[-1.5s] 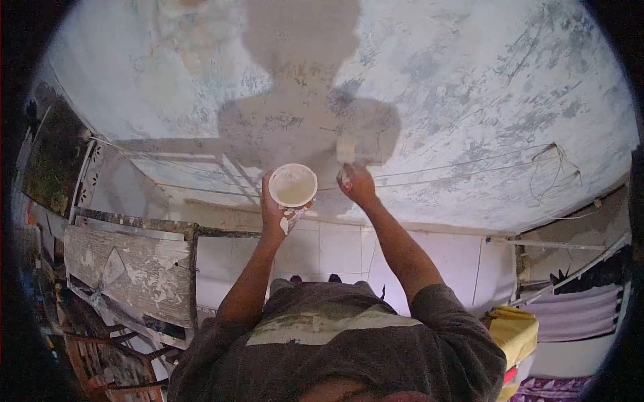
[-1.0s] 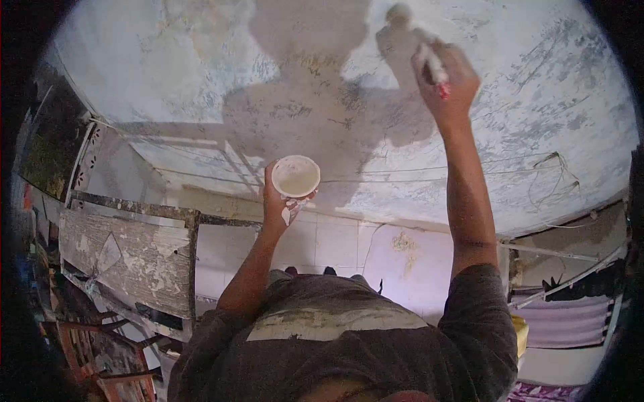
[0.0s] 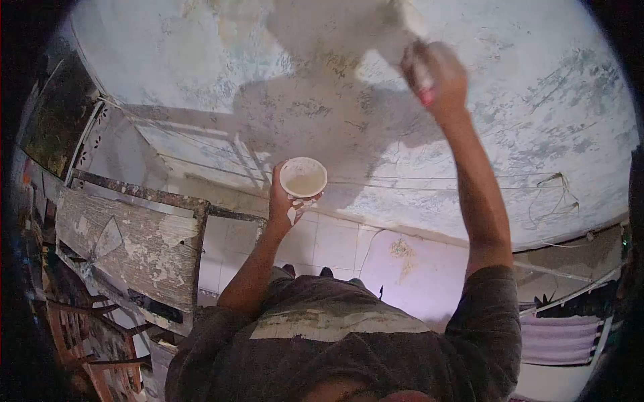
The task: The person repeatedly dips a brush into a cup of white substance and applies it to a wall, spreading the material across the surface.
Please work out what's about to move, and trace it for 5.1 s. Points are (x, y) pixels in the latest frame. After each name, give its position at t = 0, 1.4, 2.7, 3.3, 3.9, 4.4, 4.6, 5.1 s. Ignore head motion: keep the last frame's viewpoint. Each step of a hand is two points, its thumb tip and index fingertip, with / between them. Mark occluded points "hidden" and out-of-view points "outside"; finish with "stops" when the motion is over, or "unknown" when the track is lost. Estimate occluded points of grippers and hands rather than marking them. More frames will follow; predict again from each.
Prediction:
white paint cup: (303, 179) (274, 184) (262, 188) (263, 192) (269, 169) (280, 150) (283, 144) (288, 142)
paint-covered flat brush: (416, 42) (329, 130) (324, 96) (331, 32) (335, 138) (338, 183) (332, 194) (327, 199)
left hand: (301, 180)/(293, 162) (278, 189)/(263, 169) (262, 188)/(252, 172) (272, 198)/(253, 176) (273, 172)/(257, 154) (293, 158)/(266, 139) (295, 159)/(265, 133) (297, 157)/(266, 129)
right hand: (408, 67)/(414, 44) (329, 166)/(323, 151) (318, 116)/(311, 122) (326, 50)/(314, 62) (343, 160)/(344, 169) (359, 205)/(361, 211) (356, 212)/(356, 222) (353, 213)/(346, 226)

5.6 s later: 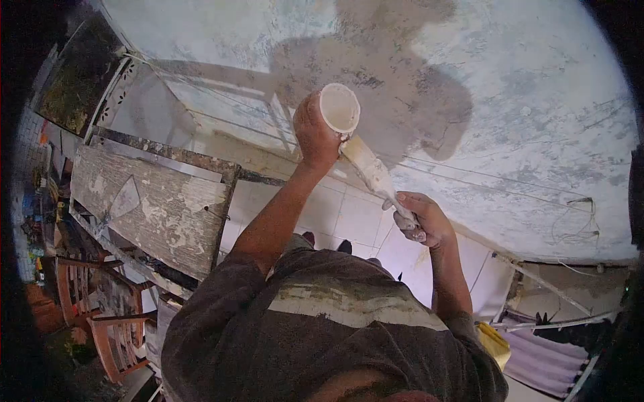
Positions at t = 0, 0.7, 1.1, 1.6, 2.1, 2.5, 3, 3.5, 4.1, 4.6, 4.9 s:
white paint cup: (338, 111) (341, 112) (344, 114) (316, 116) (301, 122) (304, 121) (303, 118) (326, 111) (327, 113) (324, 113) (336, 120)
paint-covered flat brush: (373, 174) (374, 172) (378, 176) (407, 165) (422, 119) (401, 128) (415, 109) (374, 152) (377, 143) (384, 158) (365, 164)
left hand: (343, 124)/(318, 92) (341, 124)/(323, 96) (344, 125)/(325, 97) (325, 128)/(298, 101) (315, 134)/(282, 109) (314, 132)/(283, 106) (306, 119)/(289, 103) (328, 125)/(311, 96) (335, 128)/(313, 94) (332, 132)/(306, 95) (345, 138)/(323, 98)
right hand: (402, 195)/(389, 207) (401, 199)/(386, 209) (403, 203)/(387, 211) (415, 189)/(402, 194) (420, 128)/(414, 135) (396, 141)/(387, 145) (412, 123)/(402, 127) (422, 172)/(420, 160) (418, 159)/(421, 163) (413, 187)/(407, 188) (403, 189)/(406, 175)

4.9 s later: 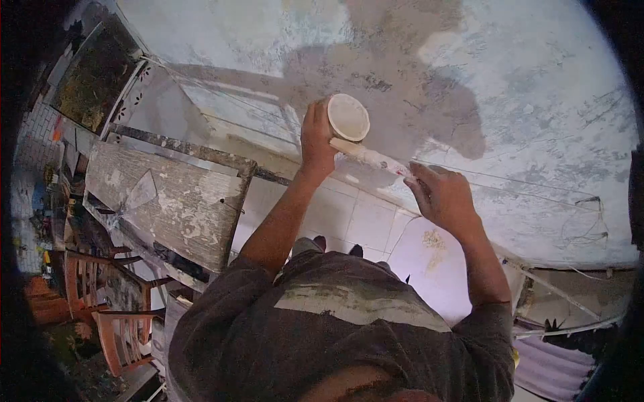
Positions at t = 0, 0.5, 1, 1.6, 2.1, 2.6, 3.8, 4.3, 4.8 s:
white paint cup: (347, 119) (341, 120) (334, 116) (345, 140) (366, 151) (359, 156) (365, 156) (373, 171) (401, 163)
paint-covered flat brush: (374, 159) (405, 159) (423, 160) (471, 111) (406, 159) (425, 158) (401, 157) (413, 175) (439, 175)
left hand: (355, 136)/(334, 98) (347, 134)/(327, 101) (347, 134)/(319, 100) (363, 155)/(333, 123) (381, 161)/(355, 134) (370, 173)/(346, 135) (374, 174)/(357, 133) (375, 177)/(376, 152) (406, 165)/(404, 143)
right hand: (410, 182)/(413, 169) (433, 182)/(426, 193) (435, 184)/(421, 188) (463, 130)/(453, 133) (401, 163)/(395, 167) (459, 176)/(458, 175) (428, 167)/(430, 160) (437, 186)/(434, 187) (456, 209)/(448, 215)

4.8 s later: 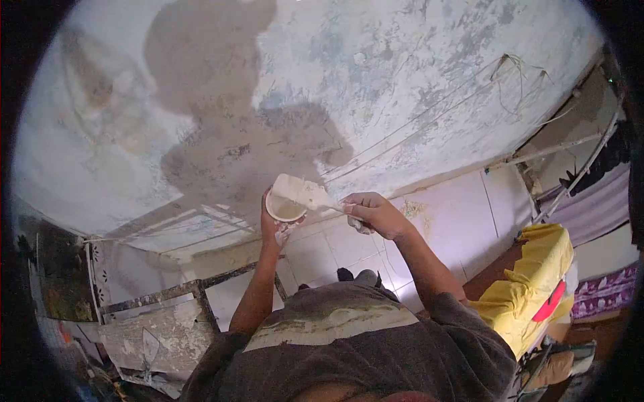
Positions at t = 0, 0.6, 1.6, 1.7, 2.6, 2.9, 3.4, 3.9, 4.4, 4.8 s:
white paint cup: (286, 205) (314, 192) (341, 160) (345, 156) (316, 171) (306, 181) (297, 186) (301, 185) stops
paint-covered flat brush: (310, 195) (342, 184) (379, 146) (387, 138) (422, 45) (398, 91) (412, 88) (409, 97) (443, 15) (431, 54)
left hand: (287, 205)/(279, 186) (315, 189)/(308, 174) (345, 163)/(333, 149) (345, 160)/(339, 146) (318, 175)/(306, 162) (320, 191)/(297, 170) (312, 194)/(287, 176) (304, 192)/(286, 173) (314, 193)/(290, 172) (308, 190)/(294, 172)
right hand: (346, 208)/(346, 217) (374, 205)/(371, 209) (406, 173)/(401, 176) (412, 166)/(407, 168) (435, 66)/(427, 72) (403, 119)/(398, 121) (420, 107)/(420, 105) (412, 119)/(408, 125) (468, 35)/(458, 33) (437, 79)/(432, 84)

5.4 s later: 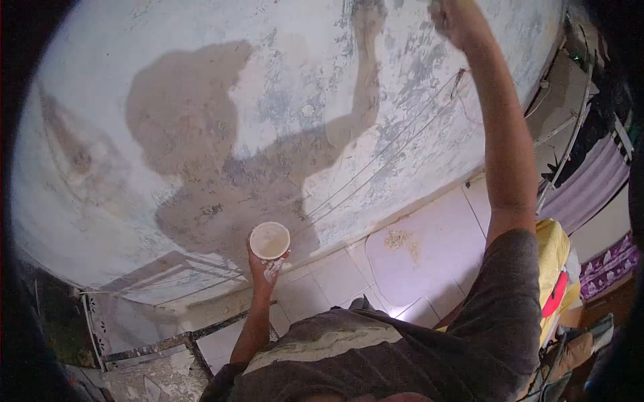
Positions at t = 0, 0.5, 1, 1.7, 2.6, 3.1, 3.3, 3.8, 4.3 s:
white paint cup: (270, 242) (259, 248) (259, 247) (257, 245) (257, 244) (262, 244) (259, 239) (279, 226) (299, 222)
paint-covered flat brush: (377, 115) (376, 133) outside (378, 114) (375, 44) outside outside (377, 56) hidden
left hand: (284, 251)/(261, 232) (267, 253)/(249, 237) (266, 252)/(248, 234) (264, 251)/(247, 233) (266, 253)/(248, 235) (277, 253)/(254, 235) (276, 247)/(250, 229) (294, 237)/(267, 218) (320, 234)/(290, 214)
right hand: (421, 15)/(413, 6) (389, 151)/(391, 152) outside (399, 131)/(393, 129) (422, 65)/(411, 53) unknown

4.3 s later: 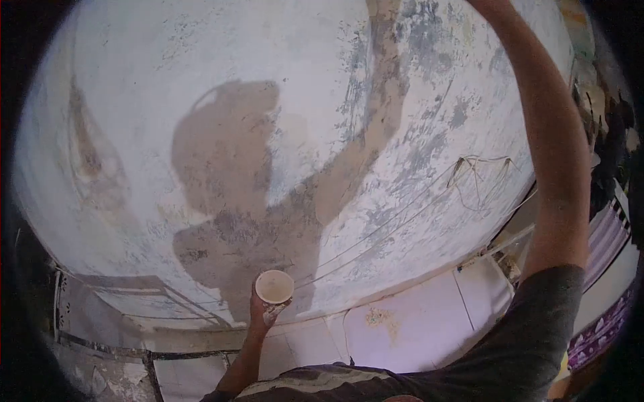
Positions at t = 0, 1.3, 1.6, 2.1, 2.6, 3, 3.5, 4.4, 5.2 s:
white paint cup: (274, 287) (249, 316) (263, 308) (272, 311) (264, 311) (253, 316) (238, 316) (225, 341) (223, 341)
paint-covered flat brush: hidden (367, 144) (353, 205) (342, 245) (334, 273) (352, 130) (318, 226) (223, 340) (225, 339)
left hand: (290, 302)/(266, 278) (244, 318)/(242, 306) (276, 317)/(253, 297) (276, 315)/(263, 299) (269, 316)/(254, 299) (264, 322)/(243, 304) (257, 326)/(225, 306) (236, 348)/(212, 329) (238, 349)/(205, 328)
right hand: outside (375, 192)/(376, 178) (375, 219)/(376, 219) (410, 73)/(410, 70) (351, 276)/(348, 272) (389, 157)/(384, 143) (332, 256)/(329, 240) (244, 338)/(242, 332) (244, 329)/(252, 324)

